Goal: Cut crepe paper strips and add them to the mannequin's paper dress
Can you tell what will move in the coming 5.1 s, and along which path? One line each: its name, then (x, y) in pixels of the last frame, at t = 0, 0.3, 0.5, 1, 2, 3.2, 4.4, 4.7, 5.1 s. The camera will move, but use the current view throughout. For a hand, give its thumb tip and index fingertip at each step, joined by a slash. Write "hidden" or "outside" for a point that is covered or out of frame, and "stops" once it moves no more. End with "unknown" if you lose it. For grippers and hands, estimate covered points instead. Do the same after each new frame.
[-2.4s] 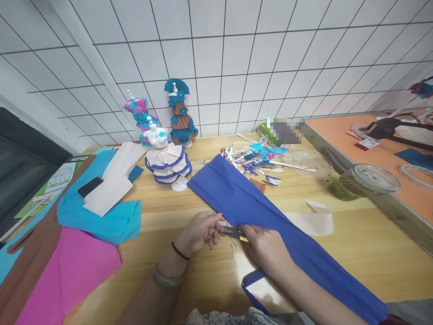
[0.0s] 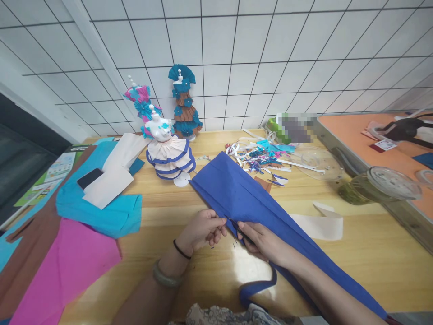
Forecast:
narrow dark blue crepe paper strip: (273, 275) (272, 275) (272, 275) (272, 275) (270, 270) (271, 267) (271, 265) stops
yellow and black thread snips: (238, 228) (238, 229) (237, 228) (236, 226) (233, 222) (224, 213) (219, 209) stops
left hand: (231, 219)/(221, 224) (230, 219)/(221, 223) (230, 219)/(221, 223) (230, 218)/(221, 224) (230, 219)/(223, 225) (218, 209)/(212, 214) (218, 209)/(212, 214) (216, 206)/(211, 213) (207, 201)/(204, 207)
right hand: (237, 221)/(241, 241) (237, 221)/(241, 241) (236, 221)/(241, 240) (236, 221)/(242, 240) (230, 214)/(235, 234) (227, 212)/(235, 229) (220, 207)/(224, 225) stops

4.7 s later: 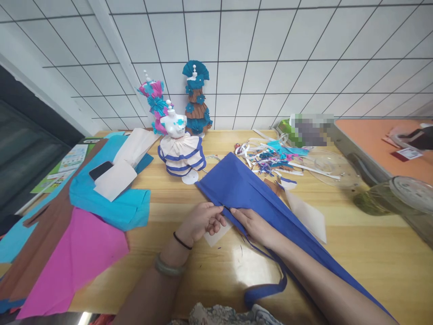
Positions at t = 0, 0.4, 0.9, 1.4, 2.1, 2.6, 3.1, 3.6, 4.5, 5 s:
narrow dark blue crepe paper strip: (281, 269) (280, 269) (281, 268) (280, 269) (280, 270) (280, 270) (272, 263) (270, 262) (262, 258) (261, 259)
yellow and black thread snips: (228, 209) (226, 208) (223, 206) (221, 207) (219, 205) (218, 204) (215, 203) (214, 203) (210, 199) (208, 198)
left hand: (225, 206)/(220, 213) (216, 200)/(212, 206) (218, 202)/(213, 207) (216, 202)/(211, 208) (212, 198)/(210, 205) (206, 198)/(203, 203) (204, 197)/(204, 204) (200, 191)/(200, 199) stops
right hand: (230, 208)/(230, 225) (229, 209)/(231, 226) (225, 206)/(223, 223) (223, 206)/(221, 222) (221, 204)/(220, 220) (219, 202)/(217, 217) (216, 202)/(215, 218) (215, 203)/(217, 220) (211, 198)/(213, 216) (210, 198)/(211, 213)

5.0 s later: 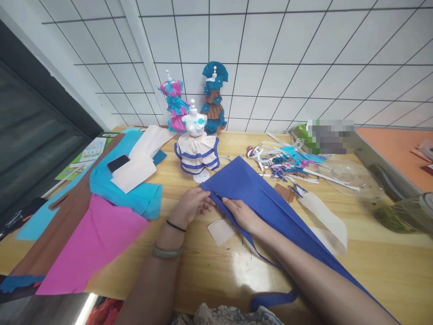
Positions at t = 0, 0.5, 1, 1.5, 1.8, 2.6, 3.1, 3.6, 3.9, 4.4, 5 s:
large dark blue crepe paper sheet: (276, 213) (275, 213) (274, 213) (272, 211) (272, 211) (271, 211) (270, 210) (273, 209) (273, 209) (287, 230) (297, 221)
narrow dark blue crepe paper strip: (272, 264) (269, 262) (268, 262) (265, 261) (265, 262) (264, 262) (262, 262) (262, 264) (271, 257) (289, 263) (294, 252)
yellow and black thread snips: (220, 198) (217, 196) (214, 194) (213, 192) (212, 191) (211, 191) (209, 189) (210, 187) (222, 193) (315, 228) (344, 232)
left hand: (213, 193)/(212, 196) (212, 193)/(211, 196) (210, 192)/(210, 194) (209, 191)/(210, 193) (209, 192)/(210, 194) (208, 190)/(206, 192) (207, 190)/(205, 192) (209, 190)/(206, 193) (208, 188)/(206, 192) (214, 189)/(212, 186) (224, 198)/(220, 198)
right hand: (222, 198)/(221, 213) (219, 196)/(220, 212) (217, 193)/(215, 208) (215, 191)/(217, 210) (215, 190)/(214, 209) (213, 190)/(211, 206) (212, 189)/(211, 206) (210, 187)/(210, 202) (224, 188)/(222, 206) (299, 235)/(302, 220) (318, 227)/(315, 226)

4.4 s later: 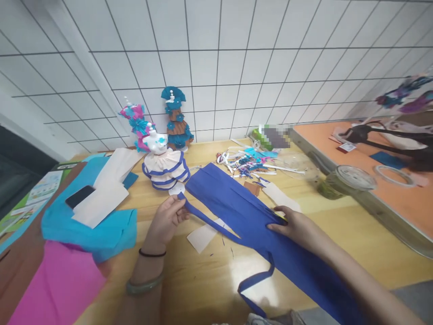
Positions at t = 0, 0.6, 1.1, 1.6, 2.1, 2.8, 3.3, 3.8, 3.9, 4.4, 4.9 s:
large dark blue crepe paper sheet: (260, 221) (261, 210) (266, 169) (269, 131) (268, 175) stops
narrow dark blue crepe paper strip: (260, 250) (259, 238) (256, 242) (256, 244) (256, 246) (251, 241) (241, 224) (255, 209) (256, 213) (253, 236) (260, 254)
yellow and black thread snips: (278, 213) (289, 210) (284, 158) (298, 120) (278, 154) (284, 217) stops
wide cream crepe paper strip: (283, 199) (283, 199) (283, 199) (283, 199) (283, 199) (283, 199) (283, 199) (283, 199) (283, 199) (254, 189) (233, 213)
left hand: (187, 200)/(186, 197) (196, 206)/(194, 207) (198, 206)/(196, 205) (201, 207)/(199, 208) (200, 207)/(199, 208) (194, 201)/(192, 199) (178, 195)/(176, 193) (186, 201)/(185, 201) (187, 201)/(189, 205) (194, 225)/(186, 233) (207, 234)/(200, 203)
right hand: (269, 223)/(271, 209) (275, 211)/(275, 211) (274, 162)/(277, 163) (282, 133)/(283, 133) (269, 159)/(272, 155) (251, 230)/(244, 212) (247, 235)/(259, 245) (317, 226)/(308, 225) (322, 229)/(308, 223) (263, 199)/(256, 187) (230, 224)/(225, 220)

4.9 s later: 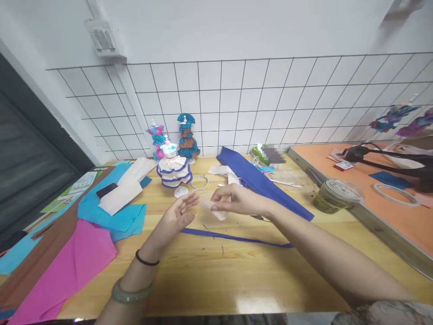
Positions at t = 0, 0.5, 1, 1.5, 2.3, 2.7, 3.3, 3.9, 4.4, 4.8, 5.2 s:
wide cream crepe paper strip: (220, 203) (182, 227) (130, 249) (113, 252) (218, 204) (209, 207) (214, 205) (205, 207) stops
left hand: (196, 213)/(196, 195) (149, 220)/(146, 217) (13, 279)/(3, 275) outside (160, 207)/(159, 206) (158, 210)/(156, 208) stops
right hand: (215, 208)/(213, 208) (198, 232)/(194, 223) (193, 227)/(183, 214) (194, 209)/(193, 211) (282, 189)/(282, 190) (257, 207)/(262, 209) (289, 174)/(287, 172) (268, 205)/(269, 209) (279, 204)/(281, 209) (284, 198)/(285, 203) (293, 190)/(282, 181)

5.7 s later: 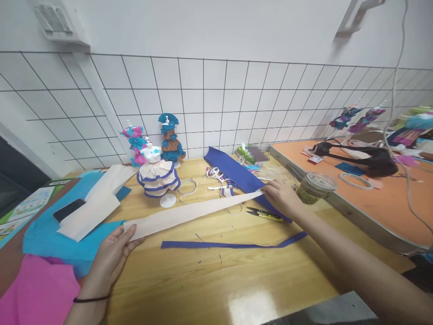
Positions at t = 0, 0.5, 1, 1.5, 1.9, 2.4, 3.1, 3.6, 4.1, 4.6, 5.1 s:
wide cream crepe paper strip: (195, 210) (215, 226) (218, 231) (211, 237) (217, 231) (214, 198) (209, 181) (204, 198) (205, 196) (188, 185) (181, 174)
left hand: (138, 227)/(137, 223) (150, 230)/(151, 227) (149, 232)/(149, 229) (153, 236)/(155, 233) (152, 219)/(152, 217) (157, 163)/(156, 162) (149, 169)/(150, 168) (187, 182)/(189, 182) (178, 173)/(178, 176) (119, 162)/(116, 158) (83, 159)/(62, 156)
right hand: (264, 192)/(261, 193) (296, 221)/(287, 219) (211, 208)/(202, 207) (165, 230)/(167, 234) (181, 223)/(179, 220) (206, 196)/(207, 194) (214, 173)/(214, 170) (193, 191)/(189, 190) (192, 198)/(197, 199) (206, 195)/(206, 192) (225, 165)/(226, 171)

